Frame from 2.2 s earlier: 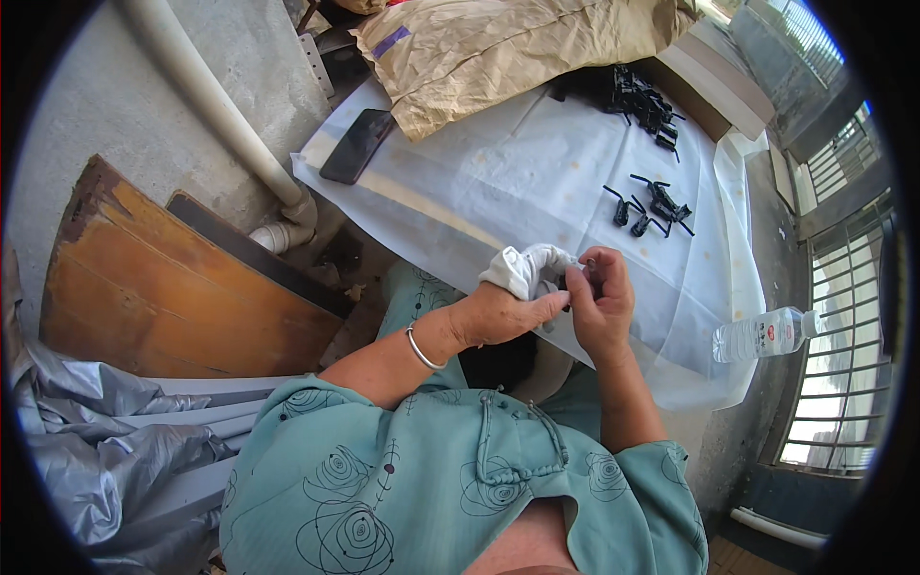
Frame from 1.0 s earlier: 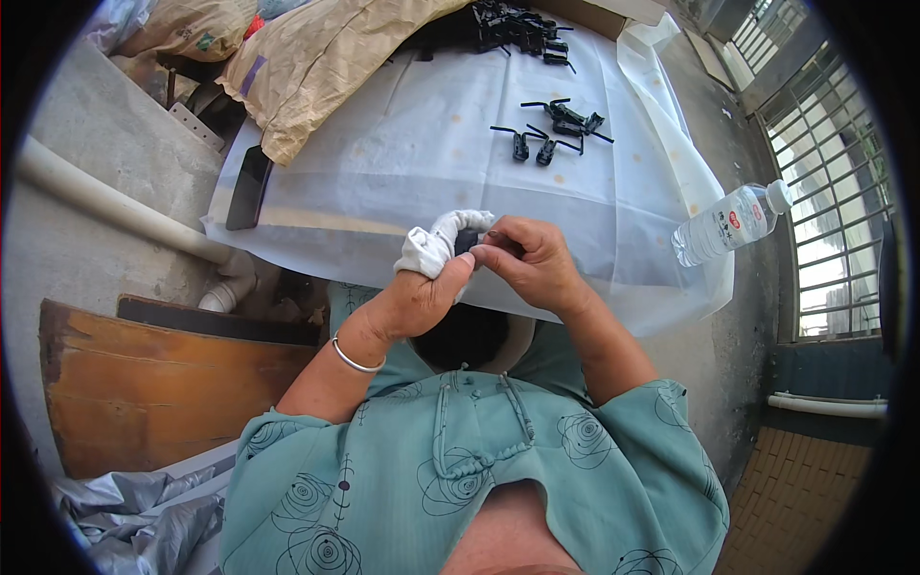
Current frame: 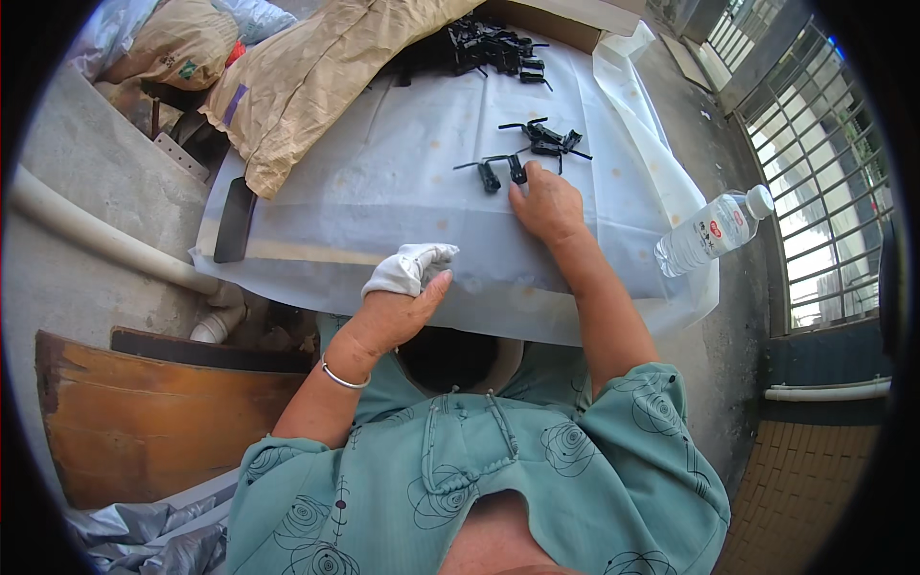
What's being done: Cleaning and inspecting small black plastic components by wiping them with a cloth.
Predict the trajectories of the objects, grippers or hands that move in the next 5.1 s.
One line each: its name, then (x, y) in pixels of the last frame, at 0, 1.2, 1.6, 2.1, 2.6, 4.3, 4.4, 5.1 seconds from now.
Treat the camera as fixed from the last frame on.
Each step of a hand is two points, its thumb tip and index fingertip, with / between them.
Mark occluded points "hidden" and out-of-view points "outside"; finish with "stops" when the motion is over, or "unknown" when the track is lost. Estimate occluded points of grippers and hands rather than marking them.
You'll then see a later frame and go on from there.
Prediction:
small black plastic part: (517, 171) (423, 269) (430, 274) (422, 275) (414, 272) hidden hidden hidden
small black plastic part: (487, 177) (487, 177) (487, 177) (487, 177) (487, 177) (444, 282) (445, 281) (434, 266)
small trimming knife: hidden (440, 274) (442, 274) (445, 275) (448, 275) (470, 275) (470, 275) (449, 272)
left hand: (449, 275)/(450, 251) (432, 282)/(431, 254) (432, 283)/(433, 255) (425, 284)/(425, 256) (430, 279)/(419, 251) (434, 287)/(445, 255) (438, 297)/(449, 265) (434, 277)/(435, 250)
right hand: (514, 186)/(533, 180) (446, 270)/(454, 280) (436, 270)/(442, 287) (431, 270)/(428, 288) (441, 282)/(442, 280) (456, 286)/(460, 267) (456, 287)/(457, 267) (449, 265)/(455, 277)

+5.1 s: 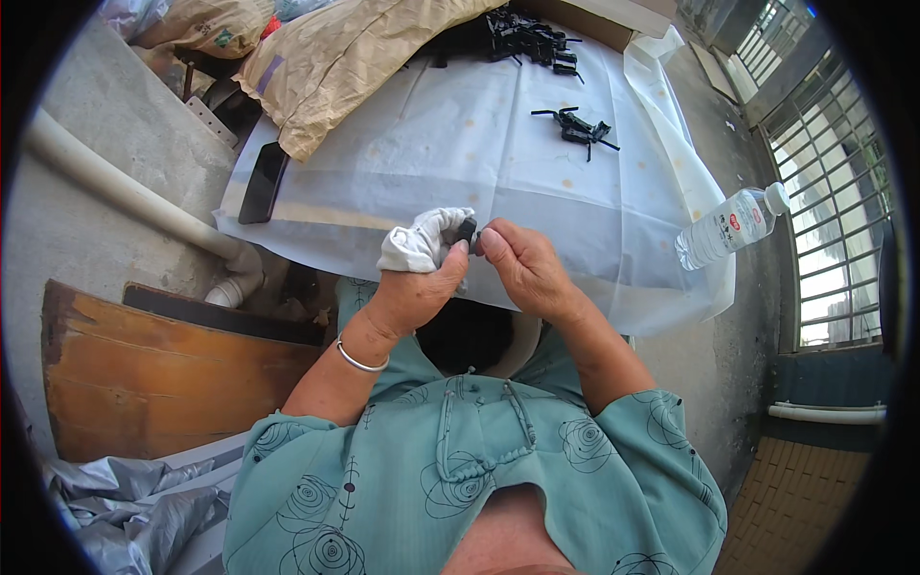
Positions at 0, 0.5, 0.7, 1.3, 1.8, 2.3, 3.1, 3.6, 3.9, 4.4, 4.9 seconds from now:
brown paper sack: (342, 57) (342, 57) (342, 57) (342, 57) (342, 57) (342, 57) (342, 57) outside outside outside outside
heap of black plastic parts: (510, 37) (510, 37) (510, 37) (510, 37) (510, 37) (510, 37) (510, 37) (510, 37) (510, 37) (510, 37) (441, 36)
small trimming knife: (479, 243) (490, 240) (495, 239) (485, 252) (478, 261) (547, 210) (611, 161) (617, 167) (618, 167) (627, 176) (631, 176)
left hand: (464, 246)/(467, 221) (461, 258)/(464, 227) (461, 237)/(458, 208) (463, 253)/(478, 222) (465, 258)/(477, 230) (474, 262)/(482, 236) (427, 44)/(392, 28) (347, 16)/(368, 22) outside (332, 27)/(313, 33) (359, 54)/(352, 52)
right hand: (480, 235)/(483, 249) (467, 241)/(467, 258) (480, 236)/(479, 240) (475, 262)/(490, 256) (479, 253)/(482, 265) (475, 254)/(481, 268) (618, 164)/(621, 163) (615, 169)/(618, 162) (618, 169)/(621, 163) (625, 175)/(625, 166) (628, 176)/(629, 166)

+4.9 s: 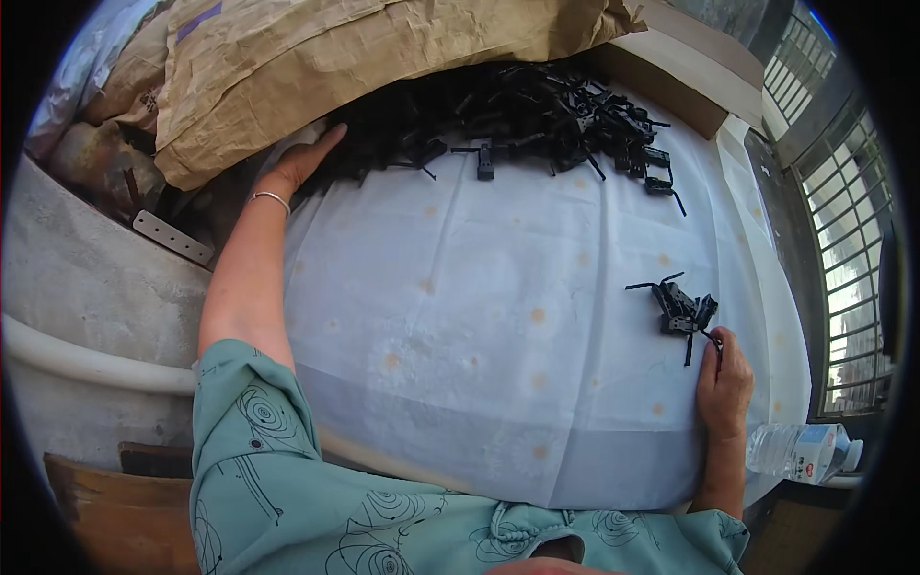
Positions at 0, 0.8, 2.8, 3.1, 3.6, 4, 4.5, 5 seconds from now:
brown paper sack: (359, 50) (188, 367) stops
small black plastic part: hidden hidden hidden hidden (575, 540) (589, 545) (566, 517) (561, 521)
heap of black plastic parts: (482, 122) (497, 182) (591, 350) (623, 433) (596, 424) stops
small trimming knife: (716, 344) (706, 349) (705, 425) (691, 455) hidden hidden hidden hidden
left hand: (357, 131)/(349, 122) (477, 76)/(455, 61) (648, 315)/(654, 264) (630, 407)/(659, 379) (568, 542)/(573, 520) (577, 565)/(590, 533) (562, 529)/(565, 505) (564, 534)/(566, 512)
right hand: (713, 345)/(716, 328) (702, 347)/(705, 339) (699, 423)/(702, 421) (682, 453)/(690, 448) (573, 555)/(579, 557) (575, 550)/(586, 546) (584, 531)/(576, 525) (568, 523)/(563, 518)

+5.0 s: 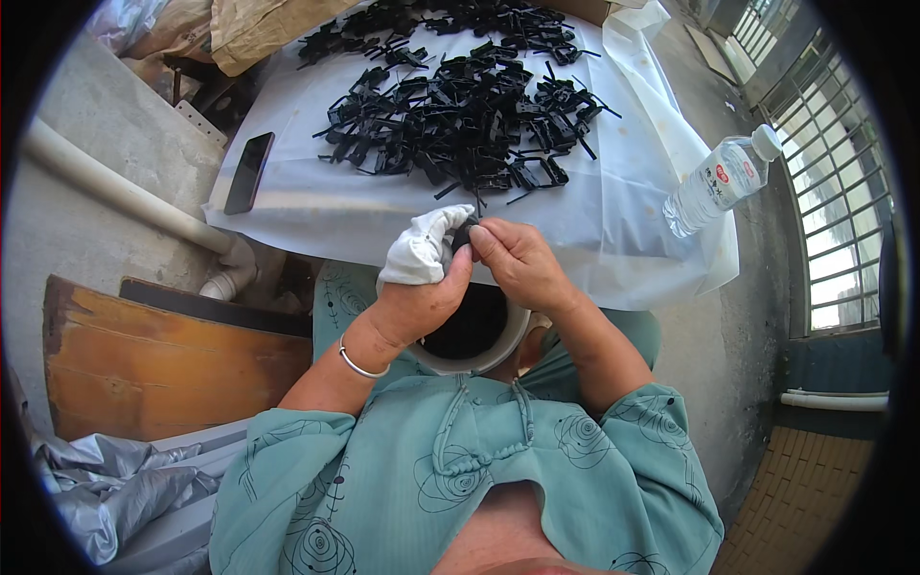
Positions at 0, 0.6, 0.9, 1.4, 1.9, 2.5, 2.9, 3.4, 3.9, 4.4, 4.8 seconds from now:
small black plastic part: (525, 177) (525, 177) (525, 177) (525, 177) (527, 177) (477, 214) (473, 218) (460, 217) (470, 225) (460, 227) (455, 227)
left hand: (468, 247)/(463, 219) (468, 246)/(481, 218) (465, 257)/(479, 234) (461, 249)/(464, 224) (464, 243)/(470, 216) (470, 213)/(470, 193) (474, 234)/(473, 209) (469, 229)/(464, 196) (473, 242)/(489, 225) (460, 244)/(471, 221) (460, 244)/(467, 220)
right hand: (469, 235)/(472, 248) (474, 242)/(480, 232) (471, 241)/(479, 244) (463, 241)/(468, 252) (536, 197)/(545, 193) (478, 245)/(493, 232) (493, 220)/(497, 236) (481, 231)/(481, 239) (481, 232)/(491, 232) (467, 235)/(470, 253) (461, 235)/(471, 249)

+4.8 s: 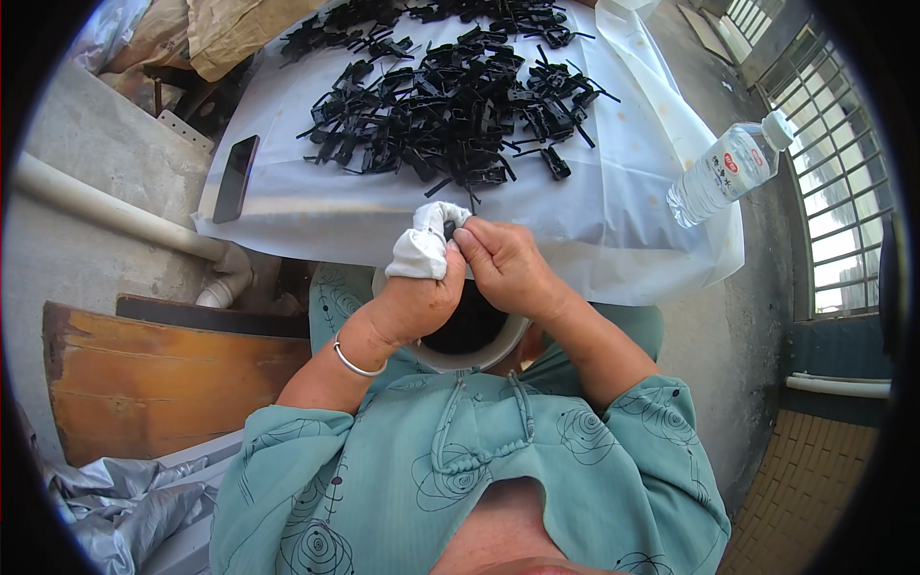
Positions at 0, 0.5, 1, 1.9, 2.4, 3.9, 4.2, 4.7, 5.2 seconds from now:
small black plastic part: hidden (481, 171) (472, 192) (473, 230) (462, 225) (448, 219) (448, 223) (433, 229) hidden
small trimming knife: hidden hidden (510, 209) (497, 217) hidden (471, 219) (470, 212) (469, 201) (467, 191)
left hand: (456, 243)/(463, 217) (458, 223)/(467, 205) (481, 209)/(478, 166) (463, 242)/(468, 206) (468, 233)/(469, 202) (457, 238)/(468, 213) (452, 239)/(458, 208) (439, 242)/(440, 210) (434, 183)/(428, 164)
right hand: (457, 234)/(468, 247) (503, 189)/(505, 177) (498, 225)/(494, 193) (468, 219)/(485, 230) (470, 221)/(476, 239) (470, 226)/(476, 227) (456, 227)/(465, 243) (443, 225)/(454, 238) (481, 198)/(480, 187)

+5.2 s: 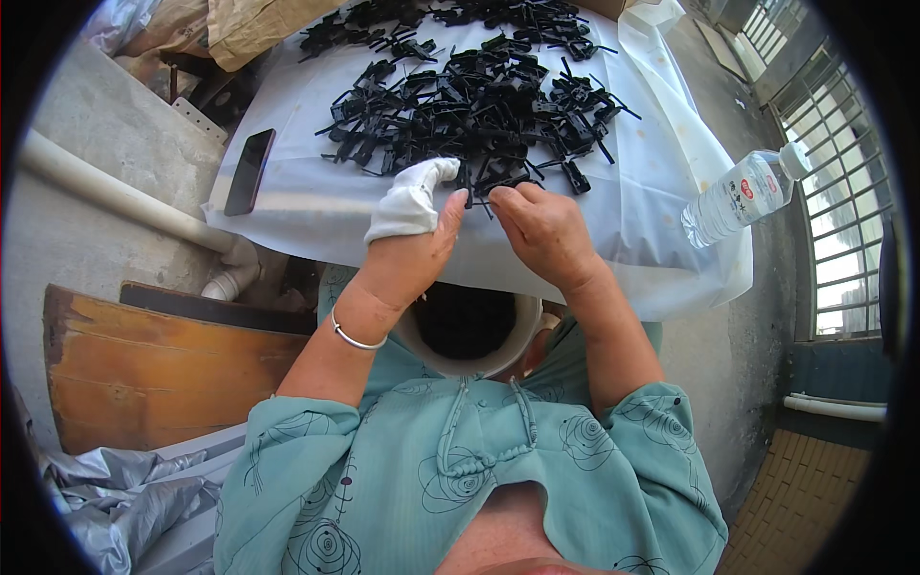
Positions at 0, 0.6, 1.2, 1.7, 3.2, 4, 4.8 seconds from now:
small black plastic part: (469, 184) (472, 215) (467, 225) (431, 220) hidden hidden hidden
small black plastic part: hidden hidden hidden (483, 184) (482, 204) (494, 209) (452, 219)
small trimming knife: (486, 201) (488, 208) (489, 214) (500, 244) (488, 229) (522, 211) (501, 238)
left hand: (455, 192)/(449, 172) (474, 233)/(474, 205) (470, 228)/(468, 194) (439, 228)/(450, 192) (477, 217)/(473, 196) (494, 221)/(494, 195) (466, 229)/(460, 195)
right hand: (499, 209)/(499, 198) (480, 220)/(487, 235) (485, 223)/(486, 230) (487, 248)/(489, 236) (497, 238)/(503, 236) (509, 202)/(519, 205) (484, 237)/(487, 246)

